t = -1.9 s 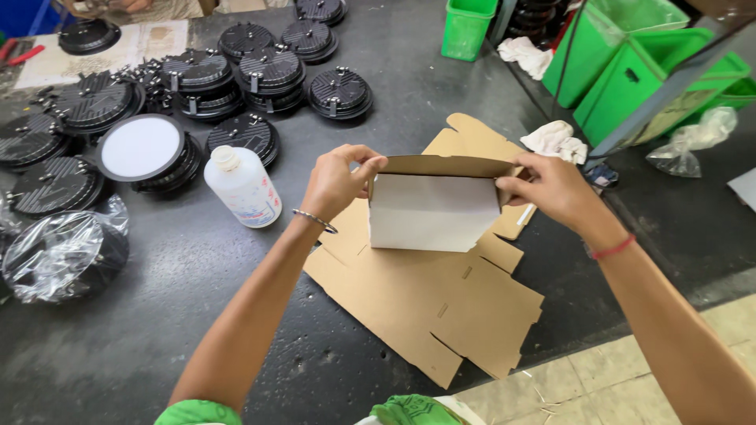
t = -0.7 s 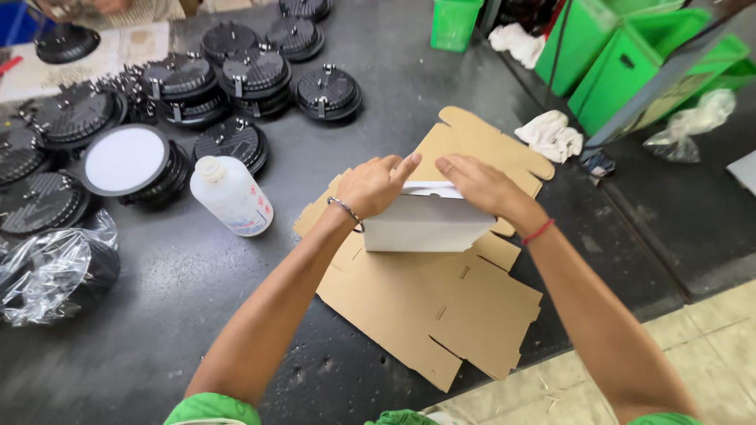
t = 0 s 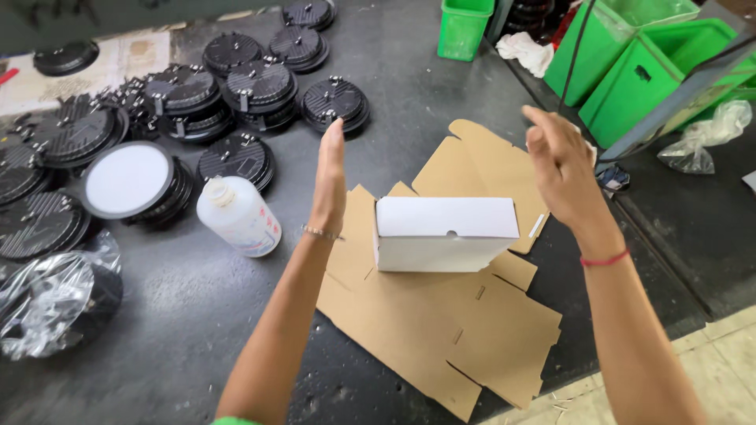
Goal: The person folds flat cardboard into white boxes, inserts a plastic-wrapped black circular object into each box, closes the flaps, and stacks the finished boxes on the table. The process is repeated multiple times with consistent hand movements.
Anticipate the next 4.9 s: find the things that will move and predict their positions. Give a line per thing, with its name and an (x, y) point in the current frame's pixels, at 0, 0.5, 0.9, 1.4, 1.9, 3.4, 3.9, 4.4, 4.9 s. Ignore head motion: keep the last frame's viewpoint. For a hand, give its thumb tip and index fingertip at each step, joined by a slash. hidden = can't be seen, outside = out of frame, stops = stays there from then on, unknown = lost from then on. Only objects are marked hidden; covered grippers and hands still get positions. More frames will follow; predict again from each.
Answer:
white cardboard box: (445, 234) (445, 234) (446, 238) (629, 275) outside hidden hidden hidden hidden
brown and white foldable cardboard box: (435, 301) (435, 301) (435, 301) (435, 301) (435, 301) (435, 301) (452, 272) (480, 331) outside
left hand: (342, 136)/(348, 120) (383, 163)/(393, 151) (416, 259)/(406, 191) (578, 304)/(612, 244) outside (477, 322)/(462, 289) (393, 380)/(353, 360) (330, 378)/(286, 370) outside
right hand: (531, 148)/(526, 124) (549, 157)/(515, 147) (504, 186)/(496, 171) (633, 314)/(671, 252) outside (627, 347)/(623, 326) (525, 287)/(539, 268) (580, 329)/(571, 302) outside

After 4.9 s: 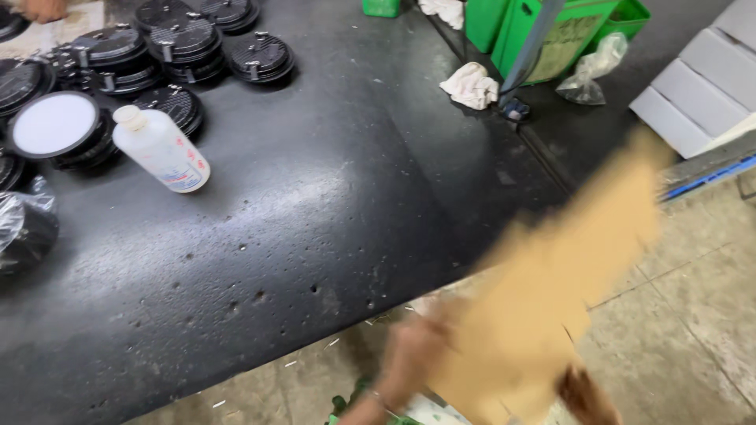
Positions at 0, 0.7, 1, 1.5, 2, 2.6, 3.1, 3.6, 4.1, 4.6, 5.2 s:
brown and white foldable cardboard box: (543, 295) (383, 215) (358, 200) (353, 197) (355, 200) (348, 194) stops
left hand: (444, 326)/(449, 300) (268, 266)/(248, 258) (266, 271)/(235, 262) (266, 262)/(235, 262) (284, 268)/(281, 253) (339, 256)/(313, 230) (299, 198)/(289, 206) (311, 197)/(308, 177) (297, 174)/(300, 178) (257, 272)/(273, 271) (344, 274)/(333, 250)
right hand: (559, 350)/(555, 343) (481, 190)/(479, 183) (470, 195)/(468, 185) (457, 183)/(469, 161) (463, 204)/(455, 193) (360, 252)/(367, 219) (403, 164)/(396, 168) (378, 183)/(376, 162) (382, 152)/(381, 169) (473, 196)/(453, 211) (385, 294)/(374, 273)

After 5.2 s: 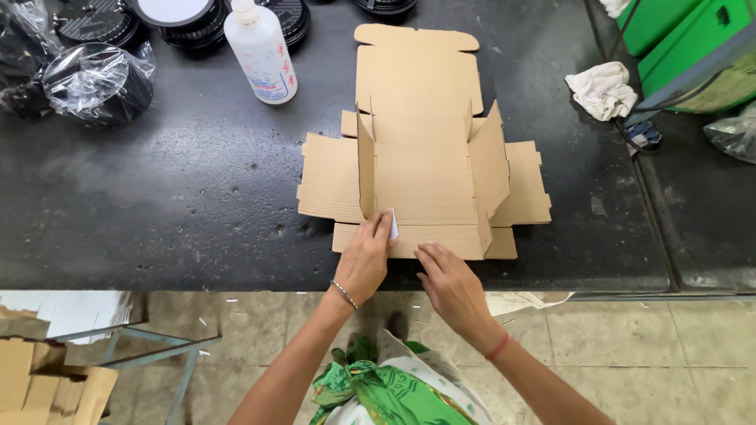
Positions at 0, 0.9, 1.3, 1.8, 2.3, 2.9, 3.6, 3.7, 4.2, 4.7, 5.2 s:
brown and white foldable cardboard box: (423, 159) (425, 152) (433, 142) (436, 153) (433, 151) (428, 139) (456, 152) (459, 156) (452, 156) (441, 154) (439, 145)
left hand: (390, 239)/(388, 212) (355, 93)/(384, 104) (353, 126)/(364, 135) (379, 150)/(369, 132) (393, 164)/(373, 158) (382, 167)/(359, 156) (425, 222)/(425, 200) (425, 225)/(427, 203) (397, 165)/(403, 160) (403, 214)/(404, 215) (419, 229)/(398, 224)
right hand: (423, 274)/(421, 251) (441, 238)/(428, 228) (435, 238)/(412, 224) (411, 238)/(386, 221) (413, 242)/(412, 235) (391, 223)/(391, 205) (421, 226)/(441, 219) (421, 227)/(439, 220) (394, 216)/(414, 196) (491, 205)/(482, 197) (476, 207)/(454, 203)

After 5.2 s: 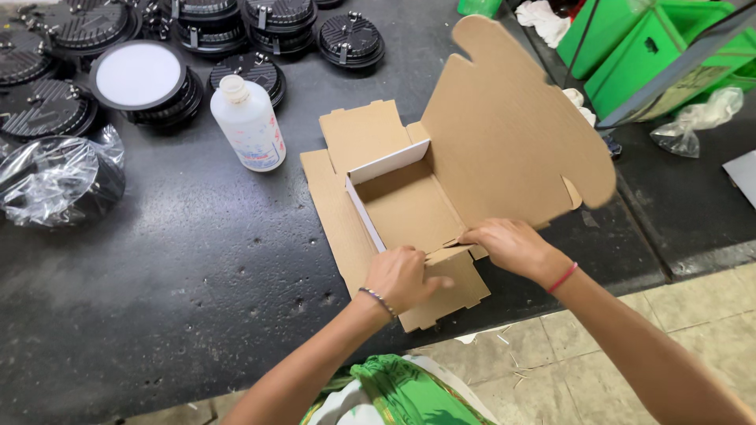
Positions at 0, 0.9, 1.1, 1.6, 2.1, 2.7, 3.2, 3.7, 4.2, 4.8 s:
brown and white foldable cardboard box: (443, 189) (433, 177) (433, 180) (424, 182) (429, 172) (473, 188) (457, 202) (432, 205) (422, 192) (422, 188)
plastic-wrapped black round light: (61, 179) (61, 179) (61, 179) (61, 179) (61, 179) (61, 179) (57, 181) (284, 210) (416, 214) (398, 220)
left hand: (440, 274)/(416, 272) (419, 255)/(415, 236) (428, 253)/(415, 240) (437, 246)/(420, 252) (480, 258)/(467, 251) (259, 215)/(247, 201) (94, 166)/(46, 169) (280, 222)/(269, 200) (420, 225)/(402, 203) (384, 121)/(377, 102)
right hand: (486, 241)/(463, 240) (451, 224)/(433, 215) (458, 249)/(438, 227) (440, 257)/(440, 235) (465, 234)/(454, 226) (464, 233)/(463, 221) (399, 248)/(398, 243) (399, 230)/(394, 238) (544, 261)/(533, 259) (495, 154)/(515, 150)

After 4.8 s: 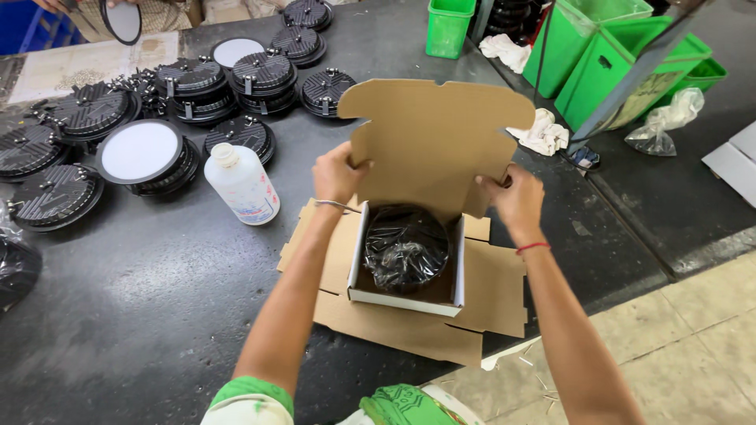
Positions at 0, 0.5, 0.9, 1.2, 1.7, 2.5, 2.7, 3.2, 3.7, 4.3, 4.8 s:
brown and white foldable cardboard box: (416, 218) (419, 235) (417, 266) (415, 273) (414, 279) (417, 257) (418, 238) (421, 226) (421, 233) (424, 268) (427, 274)
left hand: (371, 162)/(361, 146) (365, 215)/(371, 186) (355, 247)/(367, 235) (365, 291)/(366, 237) (369, 254)/(364, 231) (356, 291)/(359, 257) (357, 270)/(352, 234) (365, 172)/(355, 167) (376, 191)/(365, 171) (355, 253)/(370, 239) (363, 272)/(368, 246)
right hand: (479, 179)/(498, 173) (464, 219)/(484, 199) (485, 271)/(473, 251) (463, 303)/(465, 263) (456, 299)/(462, 263) (483, 289)/(455, 253) (491, 168)/(486, 156) (520, 202)/(542, 175) (480, 204)/(504, 179) (486, 286)/(480, 259) (490, 289)/(481, 269)

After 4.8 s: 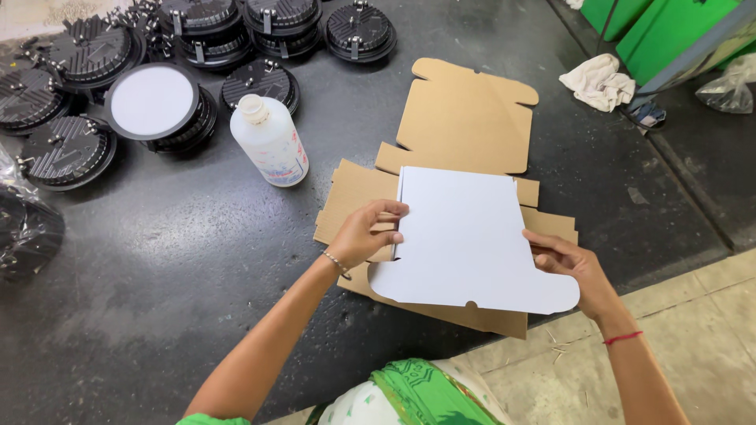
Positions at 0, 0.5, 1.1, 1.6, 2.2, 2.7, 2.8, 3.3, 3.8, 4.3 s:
brown and white foldable cardboard box: (463, 240) (453, 245) (452, 227) (474, 171) (477, 161) (478, 161) (478, 163) (474, 174) (479, 179) (475, 174)
left hand: (400, 238)/(405, 211) (401, 274)/(405, 235) (404, 276)/(408, 233) (426, 153)/(418, 131) (435, 84)/(415, 99) (435, 87)/(422, 96) (430, 92)/(427, 95) (455, 97)/(437, 111) (479, 137)/(464, 118) (465, 79)/(453, 48)
right hand: (536, 259)/(525, 237) (513, 297)/(512, 251) (496, 289)/(508, 249) (554, 180)/(569, 149) (577, 129)/(572, 121) (571, 136)/(576, 123) (566, 144)/(571, 128) (572, 118)/(558, 135) (514, 145)/(530, 116) (521, 107)/(549, 84)

